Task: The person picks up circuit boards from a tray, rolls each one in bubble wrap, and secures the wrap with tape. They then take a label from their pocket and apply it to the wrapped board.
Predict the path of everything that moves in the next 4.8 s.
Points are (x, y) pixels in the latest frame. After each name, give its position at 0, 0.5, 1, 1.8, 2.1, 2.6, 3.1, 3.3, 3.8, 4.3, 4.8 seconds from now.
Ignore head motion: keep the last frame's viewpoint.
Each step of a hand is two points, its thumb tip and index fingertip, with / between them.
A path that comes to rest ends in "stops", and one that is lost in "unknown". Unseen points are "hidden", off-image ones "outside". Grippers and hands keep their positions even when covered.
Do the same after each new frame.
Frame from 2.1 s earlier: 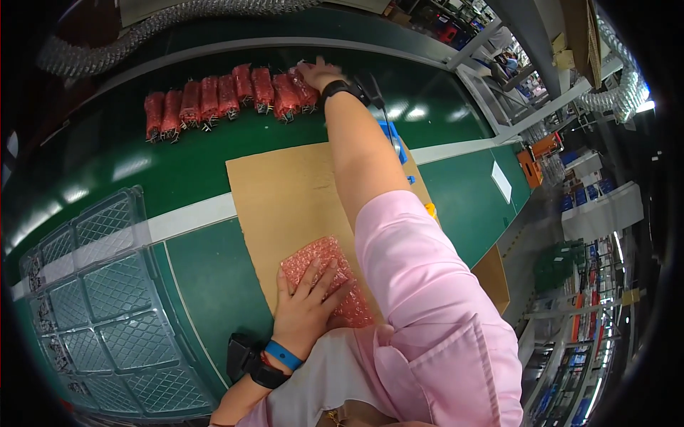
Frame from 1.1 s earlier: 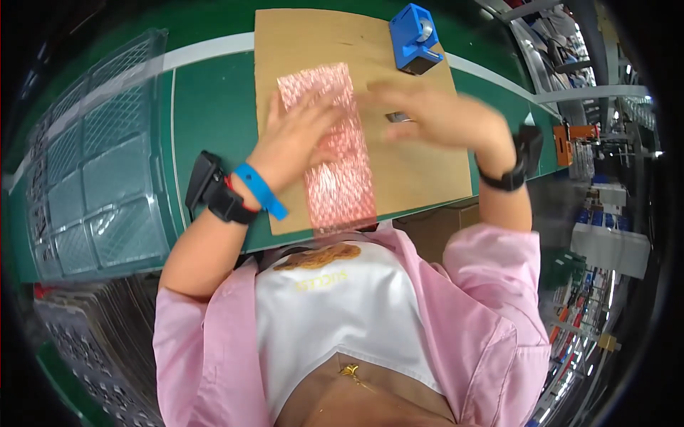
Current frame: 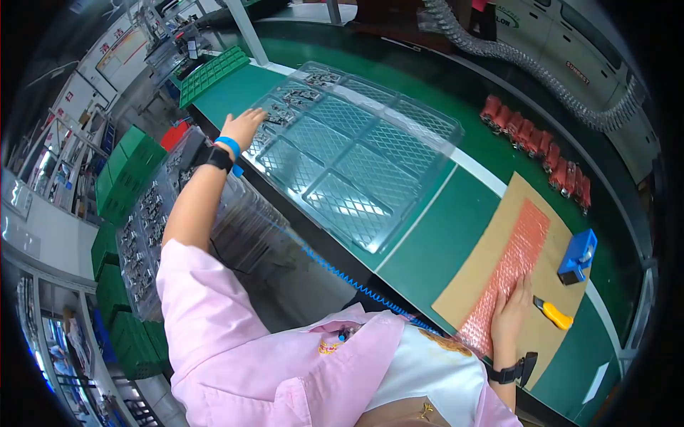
small bunch of circuit boards: (254, 142) (268, 143) (335, 102) (479, 202) stops
large bunch of circuit boards: (278, 117) (278, 117) (278, 117) (278, 117) (278, 117) (278, 124) (300, 96) (294, 98) (283, 102) (300, 99) (365, 92)
left hand: (246, 128)/(266, 109) (259, 139)/(271, 129) (321, 111)/(342, 97) (347, 89)/(363, 84) (267, 118)/(282, 113) (268, 121)/(276, 120) (294, 94)/(300, 92) (283, 108)/(293, 99) (273, 109)/(285, 95) (287, 105)/(293, 95) (342, 101)/(356, 90)

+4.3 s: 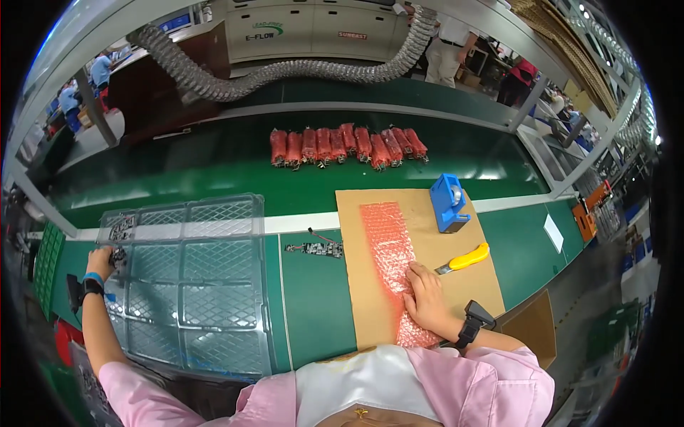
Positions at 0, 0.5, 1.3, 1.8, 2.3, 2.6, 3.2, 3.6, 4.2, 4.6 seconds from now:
small bunch of circuit boards: (318, 249) (318, 249) (318, 249) (321, 230) (318, 239) stops
large bunch of circuit boards: (118, 257) (149, 250) (322, 278) stops
narrow black circuit board: hidden hidden hidden hidden (308, 234) (341, 234) (422, 240) (430, 231) (397, 233) (392, 235)
left hand: (113, 268)/(111, 254) (143, 259)/(144, 241) (311, 269)/(316, 250) (305, 238)/(306, 227) (304, 244)/(309, 230) (336, 255)/(334, 242) (422, 257)/(422, 252) (417, 250)/(409, 237) (388, 229)/(383, 225) (384, 232)/(381, 229)
right hand: (407, 296)/(409, 271) (406, 284)/(408, 262) (400, 285)/(405, 264) (395, 284)/(392, 266) (386, 297)/(390, 277) (390, 290)/(389, 265) (424, 249)/(405, 233) (426, 234)/(419, 224) (413, 239)/(408, 238) (408, 234)/(402, 233)

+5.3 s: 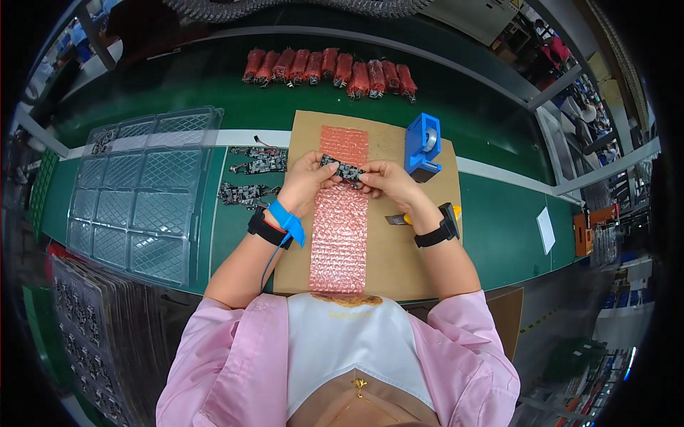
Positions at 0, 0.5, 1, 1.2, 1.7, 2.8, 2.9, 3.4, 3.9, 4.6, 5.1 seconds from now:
narrow black circuit board: (344, 171) (351, 148) (346, 147) (345, 150) (343, 148) (365, 122) (369, 136) (356, 154) (354, 163) (349, 155) (342, 146)
left hand: (334, 163)/(333, 159) (336, 169)/(332, 158) (342, 188)/(340, 179) (342, 186)/(339, 176) (341, 185)/(340, 176) (345, 169)/(335, 151) (342, 161)/(336, 147) (330, 154)/(337, 154) (334, 161)/(336, 158) (333, 164)/(333, 155) (340, 174)/(345, 160)
right hand: (360, 174)/(354, 174) (366, 153)/(360, 149) (359, 147)/(359, 147) (358, 151)/(359, 149) (355, 158)/(357, 157) (361, 145)/(362, 139) (353, 149)/(354, 141) (341, 163)/(347, 147) (354, 164)/(360, 144) (352, 160)/(356, 152) (349, 153)/(353, 145)

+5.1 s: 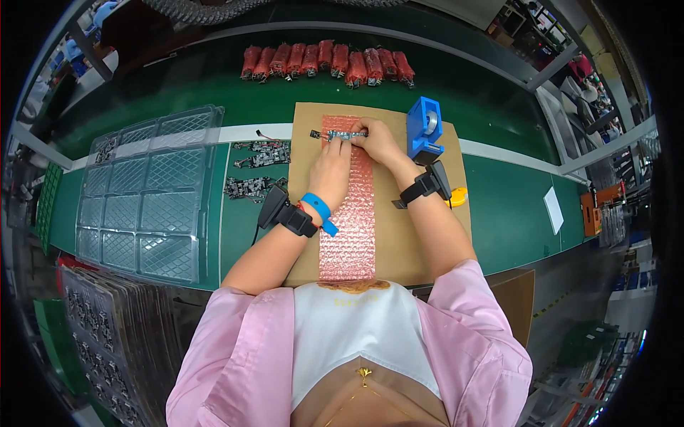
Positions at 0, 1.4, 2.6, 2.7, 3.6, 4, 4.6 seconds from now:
left hand: (343, 162)/(348, 147) (335, 147)/(339, 140) (339, 147)/(337, 135) (337, 146)/(335, 134) (331, 147)/(337, 136) (329, 138)/(335, 134) (332, 141)/(336, 135)

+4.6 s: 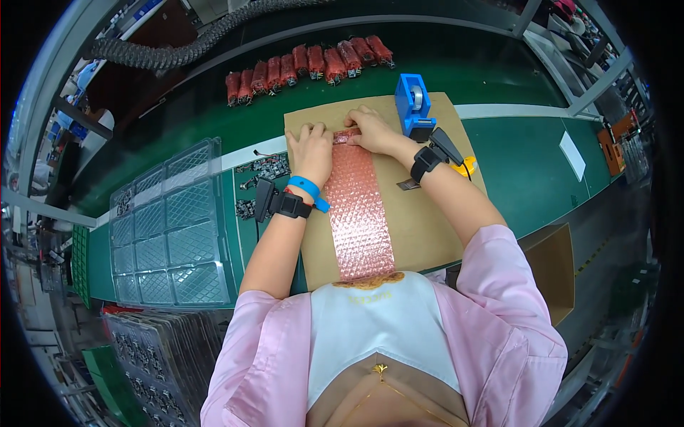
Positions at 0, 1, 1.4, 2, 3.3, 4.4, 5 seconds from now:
pink bubble wrap strip: (357, 203) (368, 211) (368, 212) (369, 215) (365, 203) stops
narrow black circuit board: hidden hidden hidden (273, 180) (335, 138) (345, 133) (345, 129)
left hand: (326, 142)/(329, 136) (359, 160)/(349, 138) (363, 166)/(354, 146) (365, 165)/(352, 144) (351, 165)/(348, 151) (349, 164)/(344, 144) (349, 164)/(344, 142)
right hand: (348, 139)/(349, 124) (288, 171)/(275, 158) (285, 178)/(273, 167) (278, 178)/(274, 175) (349, 143)/(343, 137) (345, 131)/(341, 129) (346, 130)/(345, 127)

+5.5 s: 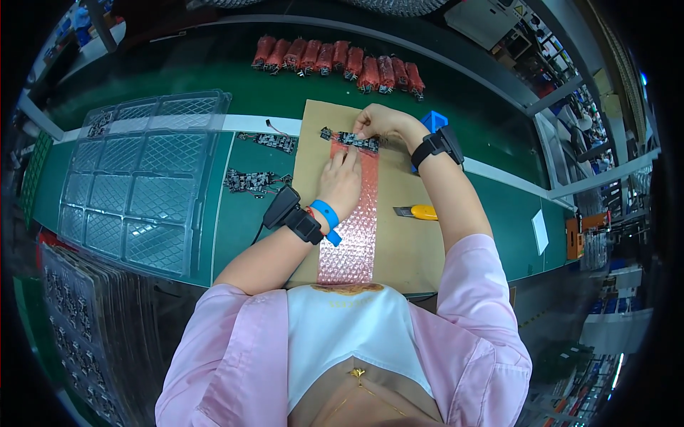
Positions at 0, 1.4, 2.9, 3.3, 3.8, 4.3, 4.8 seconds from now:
pink bubble wrap strip: (356, 211) (355, 214) (347, 218) stops
narrow black circuit board: (357, 141) (355, 143) (346, 144) (343, 141) (352, 145) (356, 150) (360, 150)
left hand: (355, 172)/(355, 158) (352, 172)/(355, 151) (347, 173)/(351, 150) (349, 167)/(350, 149) (342, 145)/(349, 131) (343, 149)/(350, 141) (345, 148)/(348, 143)
right hand: (359, 141)/(355, 136) (356, 140)/(354, 137) (356, 147)/(354, 139) (352, 147)/(353, 139) (357, 152)/(363, 138) (359, 158)/(363, 147) (361, 157)/(363, 144)

